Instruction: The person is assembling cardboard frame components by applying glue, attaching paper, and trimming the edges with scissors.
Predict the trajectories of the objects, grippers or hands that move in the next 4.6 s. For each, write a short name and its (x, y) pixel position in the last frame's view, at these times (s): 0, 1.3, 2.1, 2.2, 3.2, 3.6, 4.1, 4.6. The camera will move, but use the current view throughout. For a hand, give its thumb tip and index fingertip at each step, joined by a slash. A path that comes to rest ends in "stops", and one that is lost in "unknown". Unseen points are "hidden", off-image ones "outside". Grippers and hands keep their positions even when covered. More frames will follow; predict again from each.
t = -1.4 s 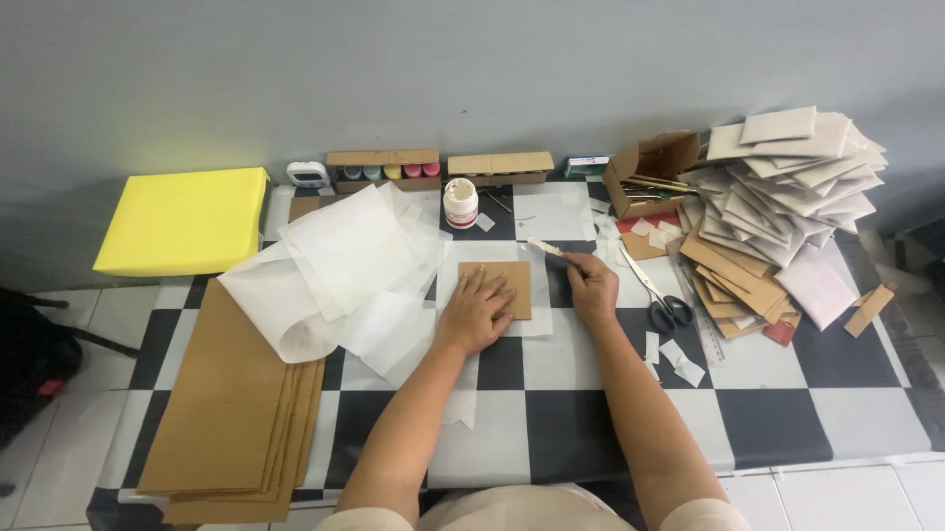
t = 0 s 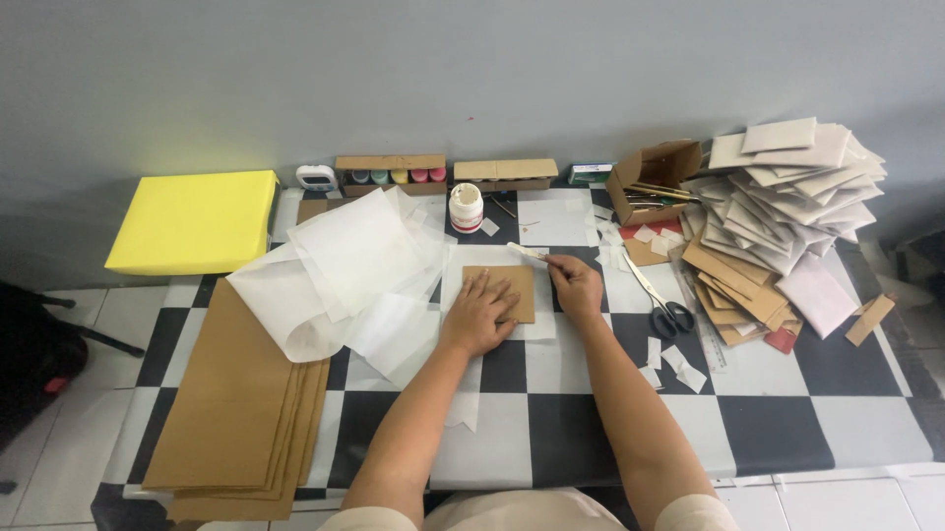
flat glue spreader stick: (532, 254) (524, 253) (517, 253) (503, 255) (489, 261) (489, 251) (508, 253) (518, 262)
right hand: (551, 264)/(547, 254) (544, 265)/(536, 257) (536, 265)/(531, 256) (524, 264)/(517, 256) (505, 265)/(504, 269) (509, 261)/(501, 257) (526, 264)/(519, 257) (538, 270)/(529, 266)

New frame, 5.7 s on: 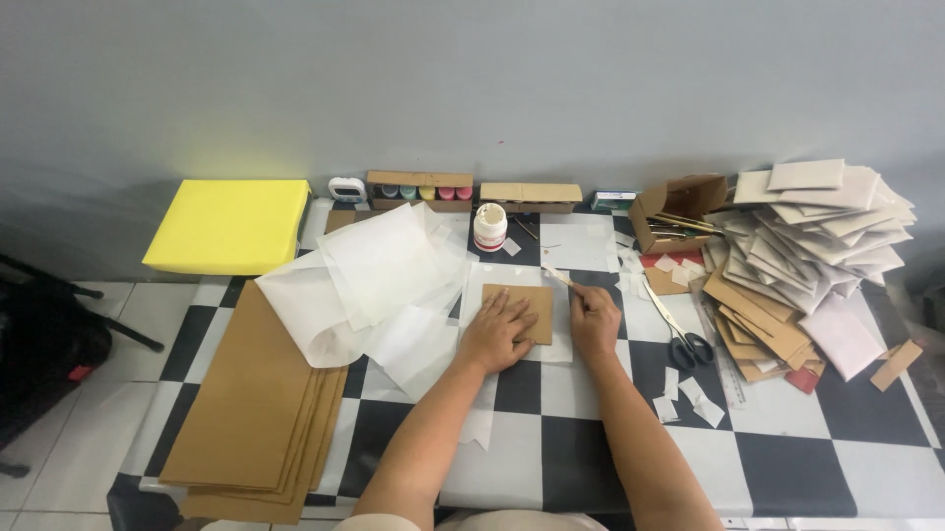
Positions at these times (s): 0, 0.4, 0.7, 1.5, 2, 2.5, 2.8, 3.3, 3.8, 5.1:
flat glue spreader stick: (563, 280) (562, 285) (566, 284) (573, 281) (568, 283) (574, 280) (565, 284) (576, 285) (581, 354) (576, 364)
right hand: (577, 293)/(572, 286) (579, 302)/(573, 294) (582, 299)/(577, 292) (592, 298)/(586, 292) (587, 298)/(580, 291) (592, 298)/(585, 289) (580, 298)/(574, 290) (595, 301)/(589, 295) (610, 351)/(599, 346) (599, 373)/(590, 365)

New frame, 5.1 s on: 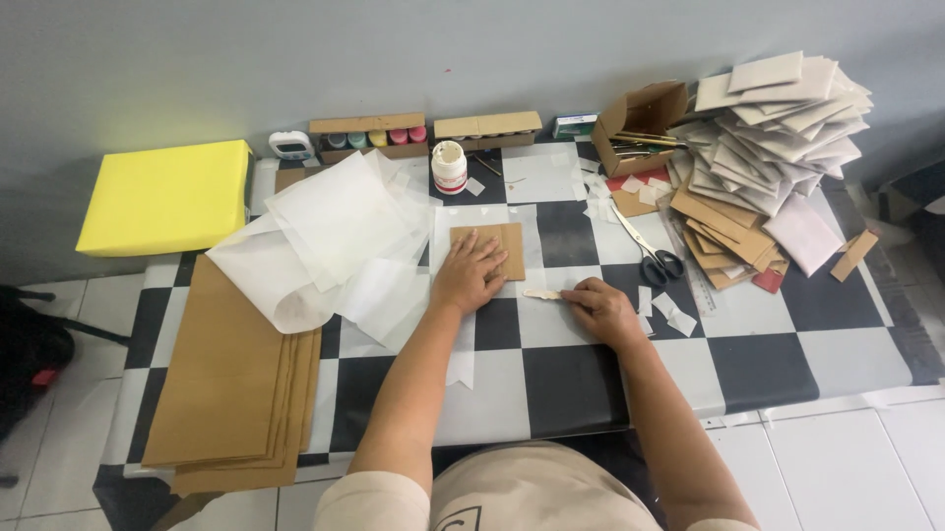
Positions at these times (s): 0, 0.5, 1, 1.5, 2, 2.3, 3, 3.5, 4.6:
flat glue spreader stick: (549, 295) (544, 287) (547, 283) (548, 286) (551, 287) (583, 244) (585, 237) (556, 218) (560, 217)
white glue jar with red label: (449, 168) (449, 168) (449, 168) (449, 168) (449, 168) (449, 168) (449, 164) (497, 181) (507, 198)
left hand: (504, 278)/(507, 255) (504, 277)/(506, 255) (505, 278)/(505, 254) (505, 276)/(505, 255) (505, 276)/(505, 254) (500, 272)/(497, 244) (467, 182)/(428, 157) (499, 199)/(487, 163) (507, 206)/(498, 185)
right hand: (573, 300)/(563, 294) (568, 286)/(557, 279) (571, 284)/(561, 276) (571, 286)/(562, 278) (573, 285)/(563, 278) (601, 259)/(598, 246) (607, 253)/(601, 236) (570, 242)/(564, 229) (587, 219)/(584, 224)

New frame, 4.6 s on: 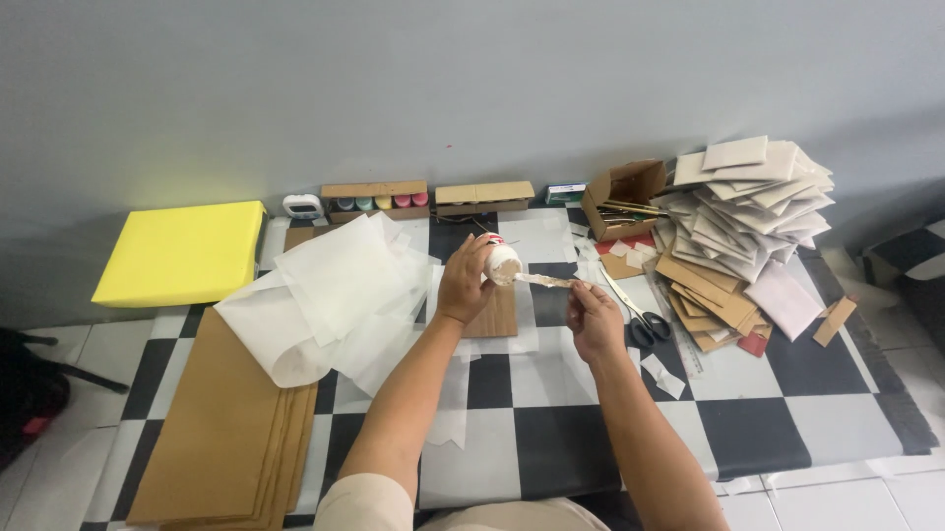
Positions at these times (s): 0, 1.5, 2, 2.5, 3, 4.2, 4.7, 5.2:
flat glue spreader stick: (549, 280) (558, 285) (528, 319) (521, 331) (524, 327) (514, 342) (466, 353) (469, 352)
white glue jar with red label: (499, 261) (466, 232) stops
left hand: (500, 268)/(491, 249) (472, 252)/(444, 224) (469, 313)/(474, 309) (474, 322)/(476, 313) (478, 323)/(478, 313) (477, 324)/(478, 314) (466, 322)/(477, 314) (465, 321)/(477, 314)
right hand: (574, 283)/(572, 287) (577, 299)/(576, 289) (553, 328)/(546, 321) (539, 340)/(542, 331) (543, 335)/(542, 325) (533, 348)/(530, 341) (485, 356)/(480, 351) (487, 353)/(484, 351)

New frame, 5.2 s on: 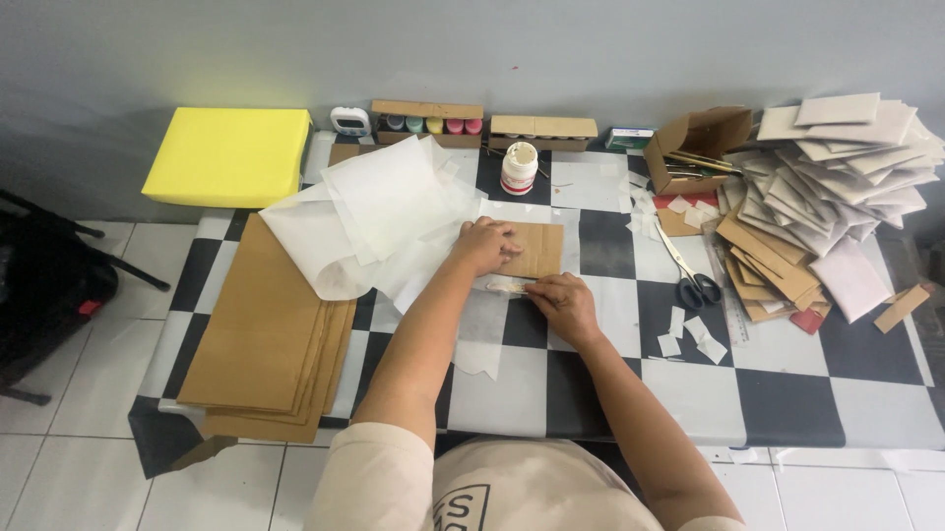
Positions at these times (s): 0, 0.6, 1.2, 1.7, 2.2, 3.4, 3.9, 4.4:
flat glue spreader stick: (511, 288) (513, 292) (511, 288) (551, 290) (578, 283) (543, 158) stops
right hand: (529, 291)/(526, 288) (539, 300)/(533, 296) (540, 289)/(530, 290) (582, 296)/(574, 296) (602, 291)/(597, 282) (557, 151)/(548, 152) (559, 175)/(551, 153) (586, 300)/(576, 293)

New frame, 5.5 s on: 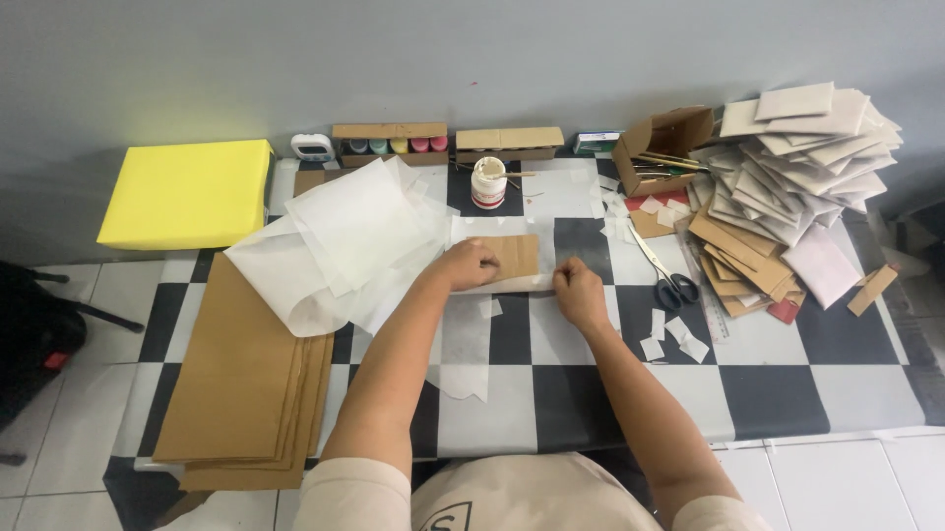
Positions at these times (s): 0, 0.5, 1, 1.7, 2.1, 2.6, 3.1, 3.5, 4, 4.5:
left hand: (493, 272)/(498, 266) (498, 298)/(492, 278) (495, 281)/(493, 274) (491, 285)/(492, 267) (486, 280)/(491, 273) (484, 276)/(486, 274) (482, 283)/(480, 272) (479, 283)/(450, 261) (466, 281)/(444, 260) (508, 273)/(499, 244)
right hand: (558, 276)/(556, 275) (559, 279)/(557, 278) (532, 273)/(531, 266) (511, 281)/(520, 271) stops

